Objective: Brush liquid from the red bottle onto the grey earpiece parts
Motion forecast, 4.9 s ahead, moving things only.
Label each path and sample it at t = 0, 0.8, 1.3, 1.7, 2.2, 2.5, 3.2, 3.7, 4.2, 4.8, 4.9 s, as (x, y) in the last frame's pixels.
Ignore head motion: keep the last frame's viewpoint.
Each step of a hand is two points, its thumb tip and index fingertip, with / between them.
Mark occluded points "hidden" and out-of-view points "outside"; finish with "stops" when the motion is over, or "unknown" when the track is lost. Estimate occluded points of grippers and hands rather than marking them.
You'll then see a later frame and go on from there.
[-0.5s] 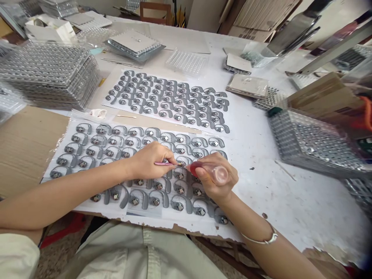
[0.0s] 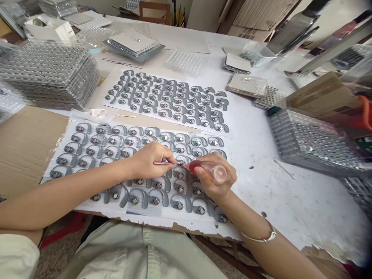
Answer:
red squeeze bottle: (206, 170) (261, 174) (261, 160) (200, 170) (191, 170) (186, 171) (184, 172) (187, 171) stops
small pink brush: (167, 164) (63, 153) (119, 186) (153, 194) stops
white sheet of grey earpiece parts: (138, 165) (151, 167) (123, 163) stops
left hand: (171, 166)/(176, 169) (82, 150)/(78, 144) (131, 180)/(134, 179) (159, 187)/(164, 190) (156, 190)/(161, 193) (157, 192)/(159, 194) (155, 189)/(155, 197) (154, 190)/(159, 194) stops
right hand: (195, 166)/(199, 167) (273, 166)/(255, 169) (275, 150)/(256, 161) (190, 163)/(192, 164) (182, 164)/(187, 165) (175, 167)/(181, 169) (172, 168)/(178, 168) (177, 166)/(183, 167) (177, 165)/(182, 168) stops

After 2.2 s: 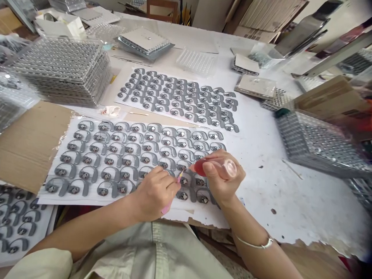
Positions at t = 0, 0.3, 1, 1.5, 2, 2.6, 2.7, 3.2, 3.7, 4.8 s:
red squeeze bottle: (213, 167) (207, 168) (205, 170) (208, 168) (207, 168) (209, 169) (208, 168) (209, 168) (211, 169) (213, 172)
left hand: (176, 186)/(180, 189) (175, 188)/(176, 190) (173, 186)/(173, 193) (173, 186)/(177, 191) (173, 186)/(176, 192) (174, 185)/(178, 189) (175, 185)/(179, 190) (176, 184)/(180, 188) stops
right hand: (203, 162)/(207, 163) (195, 165)/(201, 166) (192, 165)/(198, 166) (197, 164)/(202, 165) (197, 162)/(202, 165) (198, 163)/(199, 167) (198, 162)/(200, 167) (199, 162)/(201, 167) (198, 163)/(204, 168) (200, 164)/(205, 169)

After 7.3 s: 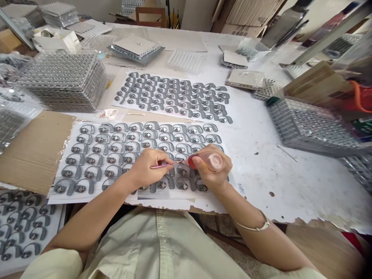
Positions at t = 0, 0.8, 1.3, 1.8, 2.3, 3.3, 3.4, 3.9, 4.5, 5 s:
red squeeze bottle: (204, 161) (244, 153) (207, 171) (201, 170) (202, 170) (205, 171) (206, 172) (213, 177) (210, 176) (210, 177)
small pink brush: (164, 165) (167, 195) (173, 196) (173, 196) (173, 196) (172, 196) (172, 196) (170, 195) (170, 195) (169, 191)
left hand: (171, 167)/(173, 167) (175, 190)/(179, 193) (174, 194)/(171, 197) (173, 193)/(170, 198) (173, 193)/(169, 199) (172, 191)/(174, 196) (173, 191)/(174, 196) (175, 188)/(175, 196) (175, 187)/(174, 196) (176, 184)/(175, 190)
right hand: (194, 156)/(197, 159) (236, 149)/(235, 145) (196, 166)/(197, 173) (191, 163)/(193, 170) (191, 163)/(191, 171) (192, 163)/(193, 171) (194, 165)/(196, 169) (202, 170)/(206, 167) (197, 169)/(202, 169) (198, 169)/(201, 172)

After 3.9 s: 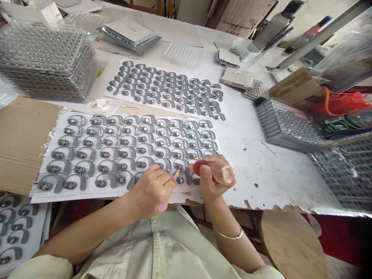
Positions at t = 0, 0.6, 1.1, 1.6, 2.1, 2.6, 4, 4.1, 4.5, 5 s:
red squeeze bottle: (211, 171) (209, 171) (208, 172) (208, 173) (209, 173) (207, 174) (203, 173) (205, 172) (221, 182) (208, 180)
small pink brush: (169, 190) (169, 190) (168, 186) (169, 172) (165, 169) (164, 167) (163, 166) (164, 166) (166, 202) (175, 210)
left hand: (174, 183)/(173, 190) (174, 182)/(172, 190) (175, 179)/(174, 184) (175, 172)/(174, 178) (173, 171)/(173, 174) (171, 170)/(172, 172) (171, 169)/(172, 172) (171, 169)/(172, 172) (174, 197)/(178, 202) (178, 204)/(176, 210)
right hand: (200, 165)/(204, 162) (196, 164)/(200, 164) (197, 164)/(200, 166) (196, 165)/(199, 169) (196, 166)/(200, 169) (194, 167)/(198, 172) (191, 166)/(194, 169) (193, 166)/(196, 167) (216, 179)/(213, 173) (196, 176)/(199, 179)

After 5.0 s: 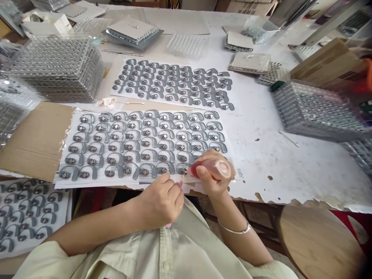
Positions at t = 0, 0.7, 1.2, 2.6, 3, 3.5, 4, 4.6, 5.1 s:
red squeeze bottle: (209, 169) (208, 168) (209, 167) (214, 170) (214, 171) (214, 174) stops
small pink brush: (177, 198) (176, 197) (176, 198) (174, 198) (173, 197) (169, 188) (167, 184) (164, 179) (164, 178)
left hand: (179, 193)/(178, 199) (180, 191)/(180, 195) (181, 191)/(180, 196) (176, 189)/(176, 198) (177, 188)/(176, 197) (177, 182)/(177, 188) (176, 180)/(178, 185) (174, 178)/(176, 181) (173, 177)/(174, 182)

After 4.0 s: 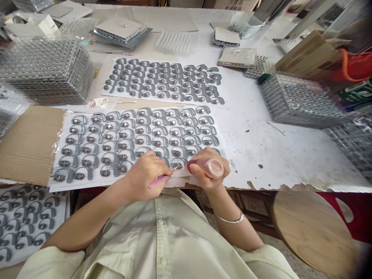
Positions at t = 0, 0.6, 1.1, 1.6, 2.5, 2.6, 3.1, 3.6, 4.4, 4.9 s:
red squeeze bottle: (205, 167) (203, 166) (203, 166) (200, 166) (256, 151) (264, 149) (242, 155) (227, 160) stops
small pink brush: (162, 178) (159, 174) (159, 173) (158, 170) (156, 171) (161, 178) (192, 192) (195, 195) stops
left hand: (170, 174)/(172, 179) (168, 172)/(170, 175) (167, 171)/(169, 176) (168, 170)/(168, 174) (167, 170)/(169, 172) (174, 174)/(176, 176) (195, 184)/(195, 189) (199, 187)/(196, 193) stops
right hand: (190, 162)/(194, 166) (190, 163)/(193, 167) (189, 163)/(192, 166) (187, 162)/(190, 165) (277, 145)/(243, 144) (291, 144)/(252, 140) (235, 154)/(233, 146) (214, 157)/(215, 165) stops

